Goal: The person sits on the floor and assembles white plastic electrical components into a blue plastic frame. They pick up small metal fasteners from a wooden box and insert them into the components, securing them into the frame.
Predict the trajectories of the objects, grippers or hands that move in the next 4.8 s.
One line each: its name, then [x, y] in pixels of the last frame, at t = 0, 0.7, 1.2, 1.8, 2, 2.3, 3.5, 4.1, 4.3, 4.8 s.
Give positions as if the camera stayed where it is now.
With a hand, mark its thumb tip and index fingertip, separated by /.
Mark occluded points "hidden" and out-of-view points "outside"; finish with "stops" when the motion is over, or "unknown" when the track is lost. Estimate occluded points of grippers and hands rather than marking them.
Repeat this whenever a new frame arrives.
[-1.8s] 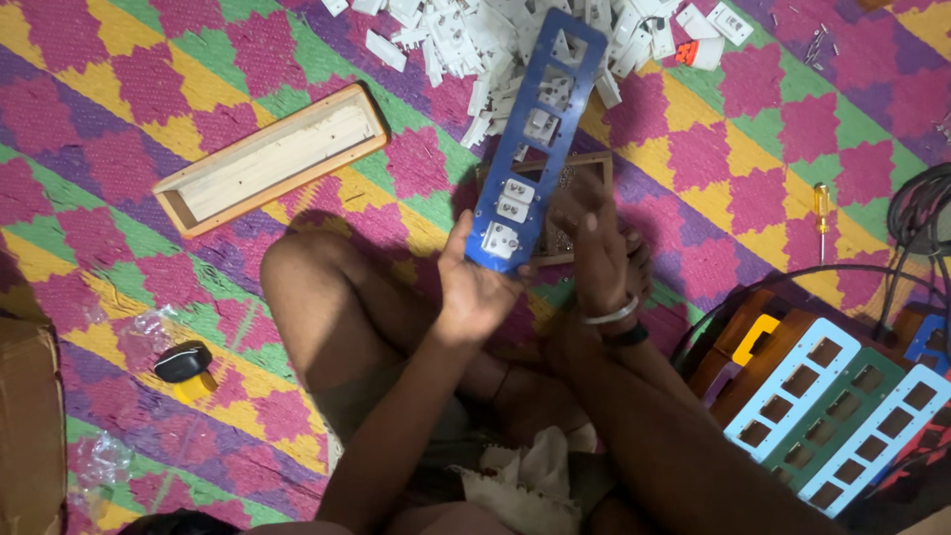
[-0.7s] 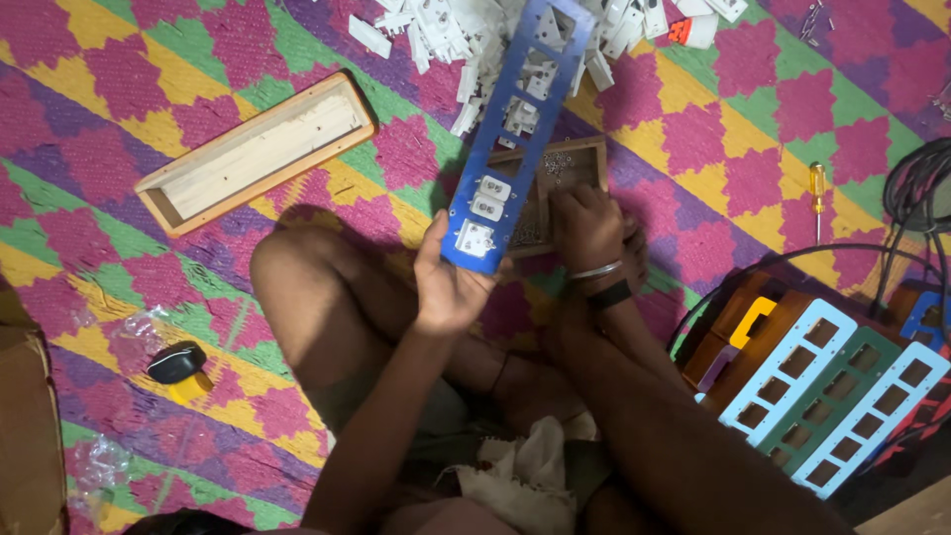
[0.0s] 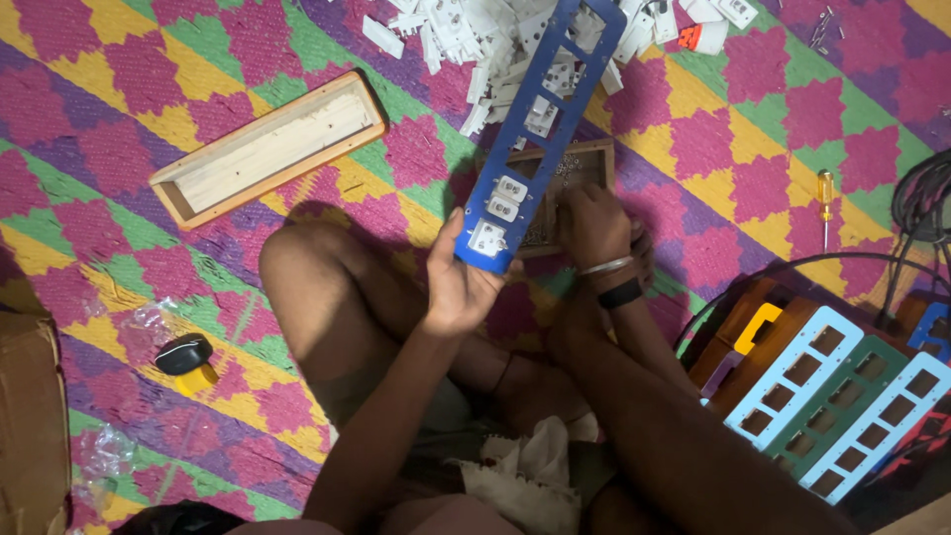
blue plastic switchboard frame: [541, 129] [556, 130] [554, 129] [541, 137] [537, 136] [546, 133] [541, 124] [506, 132] [509, 137] [528, 146]
left hand: [454, 213]/[486, 205] [475, 216]/[510, 200] [478, 214]/[511, 196] [472, 213]/[509, 205] [473, 211]/[510, 209] [481, 217]/[511, 201] [467, 202]/[505, 196] [438, 207]/[469, 201] [439, 213]/[470, 207] [460, 218]/[484, 210]
right hand: [564, 204]/[564, 202] [544, 216]/[536, 217] [543, 217]/[542, 216] [542, 216]/[541, 212] [536, 220]/[540, 209] [537, 221]/[544, 219] [581, 215]/[564, 191] [580, 217]/[574, 207] [565, 219]/[562, 217] [567, 222]/[559, 207]

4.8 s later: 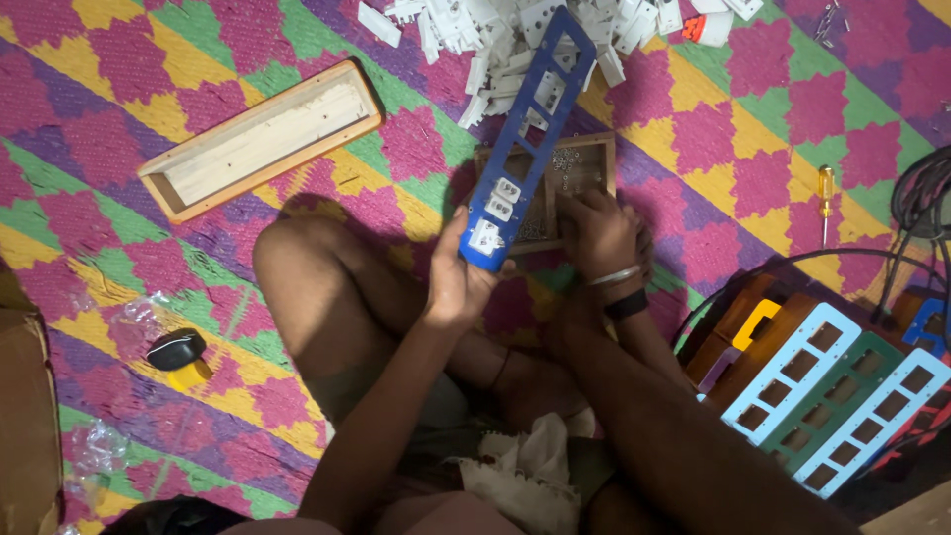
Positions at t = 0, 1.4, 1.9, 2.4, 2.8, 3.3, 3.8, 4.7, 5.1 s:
blue plastic switchboard frame: [528, 140] [569, 157] [571, 163] [574, 169] [588, 171] [595, 176] [595, 174] [532, 155] [539, 152]
left hand: [458, 212]/[483, 205] [499, 223]/[526, 194] [503, 228]/[526, 206] [512, 229]/[531, 203] [524, 236]/[543, 206] [530, 238]/[547, 213] [523, 236]/[536, 217] [463, 220]/[476, 214] [468, 218]/[481, 213]
right hand: [566, 217]/[558, 201] [548, 207]/[547, 201] [545, 211]/[550, 198] [560, 200]/[558, 194] [569, 197]/[572, 196] [573, 212]/[593, 198] [587, 198]/[604, 184] [568, 222]/[568, 221] [569, 213]/[574, 210]

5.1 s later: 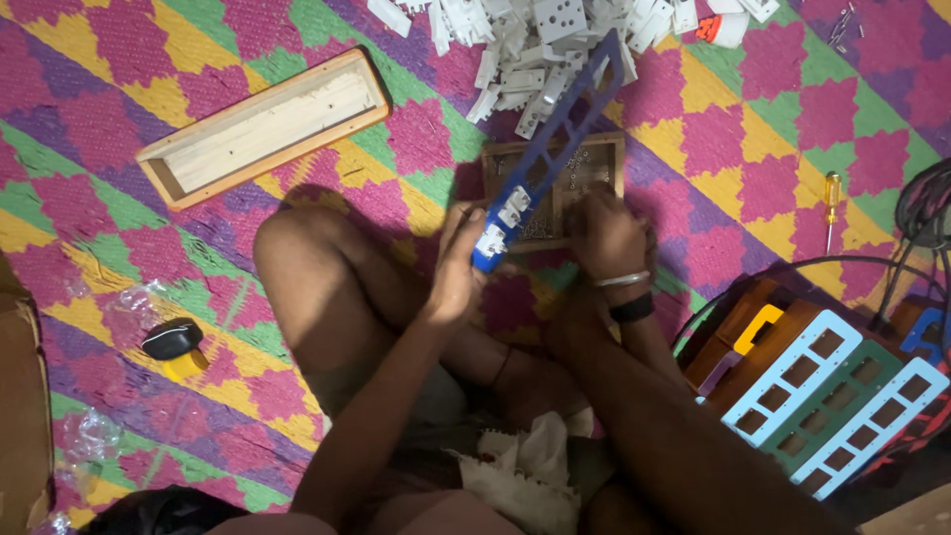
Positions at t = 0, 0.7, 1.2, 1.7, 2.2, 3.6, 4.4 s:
blue plastic switchboard frame: [548, 150] [588, 164] [586, 167] [595, 170] [596, 167] [598, 160] [604, 158]
left hand: [475, 215]/[488, 210] [516, 227]/[527, 228] [520, 229]/[531, 226] [529, 229]/[539, 226] [529, 231]/[540, 228] [536, 232]/[545, 223] [542, 237]/[550, 224]
right hand: [575, 212]/[580, 210] [553, 230]/[554, 217] [552, 229]/[555, 219] [553, 232]/[563, 221] [553, 233]/[563, 221] [557, 231]/[567, 219] [560, 229]/[570, 223]

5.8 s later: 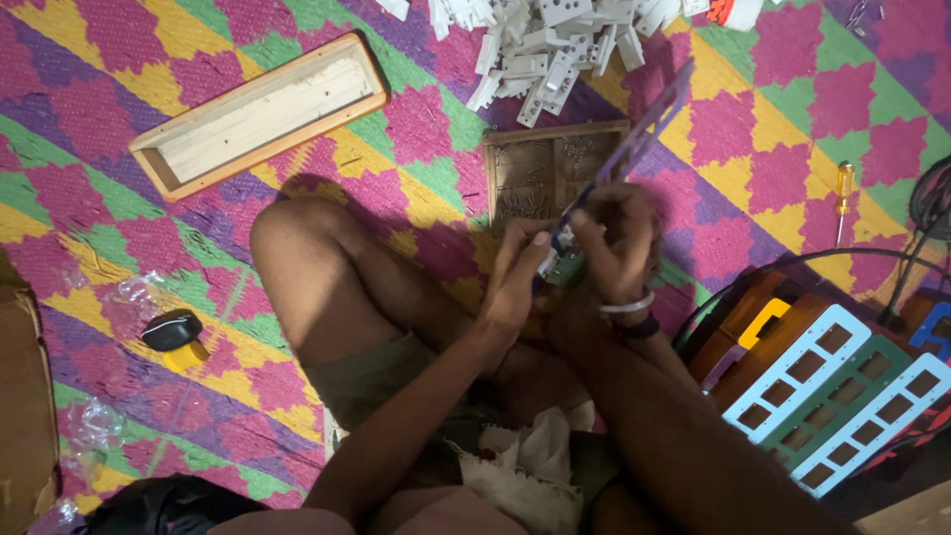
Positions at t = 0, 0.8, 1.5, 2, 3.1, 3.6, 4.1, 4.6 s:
blue plastic switchboard frame: [614, 169] [623, 172] [504, 94] [523, 33] [490, 7] [539, 58] [535, 60] [540, 79]
white five-pin socket: [566, 6] [566, 6] [566, 6] [566, 6] [609, 33] [548, 80] [555, 86] [523, 93]
narrow white electrical module: [630, 48] [630, 48] [636, 49] [637, 76] hidden hidden hidden hidden
left hand: [542, 236]/[553, 232] [549, 279]/[549, 223] [458, 186]/[409, 120] [463, 124]/[424, 35] [453, 106]/[391, 23] [484, 137]/[444, 46] [492, 135]/[445, 44] [492, 145]/[463, 62]
right hand: [571, 224]/[596, 197] [615, 203]/[617, 214] [635, 53]/[645, 31] [634, 80]/[642, 70] [616, 62]/[632, 43] [566, 118]/[589, 89] [575, 115]/[588, 94] [542, 123]/[557, 109]

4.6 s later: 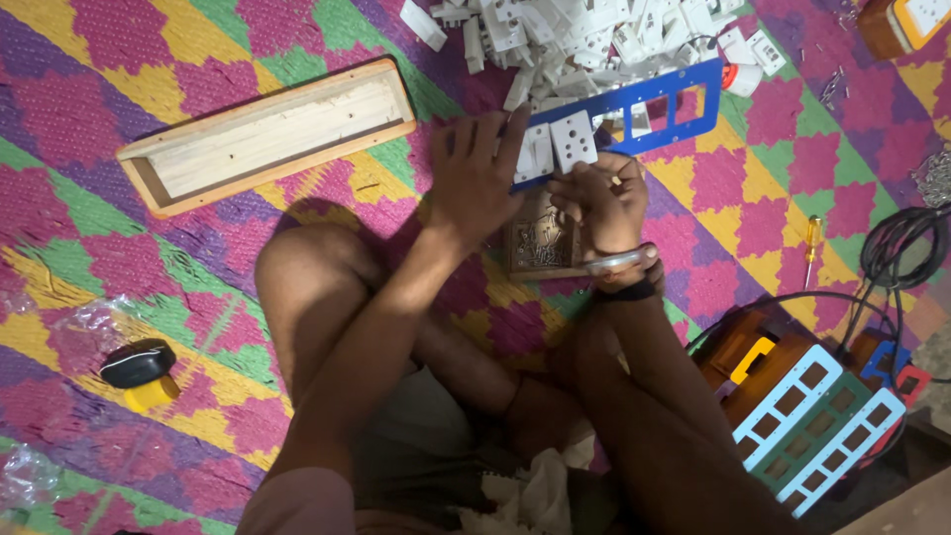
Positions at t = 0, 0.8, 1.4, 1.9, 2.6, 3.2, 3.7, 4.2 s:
blue plastic switchboard frame: [594, 129] [590, 119] [597, 152] [599, 159] [613, 152] [603, 151] [593, 132] [594, 152]
white five-pin socket: [574, 141] [561, 130] [579, 157] [582, 164] [587, 158] [582, 156] [571, 140] [577, 157]
left hand: [532, 187]/[521, 106] [546, 191]/[506, 99] [545, 206]/[530, 122] [541, 204]/[537, 127] [545, 207]/[535, 128] [542, 207]/[531, 128] [549, 184]/[515, 115] [537, 209]/[530, 127]
right hand: [583, 170]/[597, 158] [533, 267]/[528, 235] [587, 195]/[588, 198] [588, 190]/[587, 199] [595, 181]/[604, 170] [596, 179]/[598, 181] [543, 244]/[537, 221] [586, 208]/[583, 206]

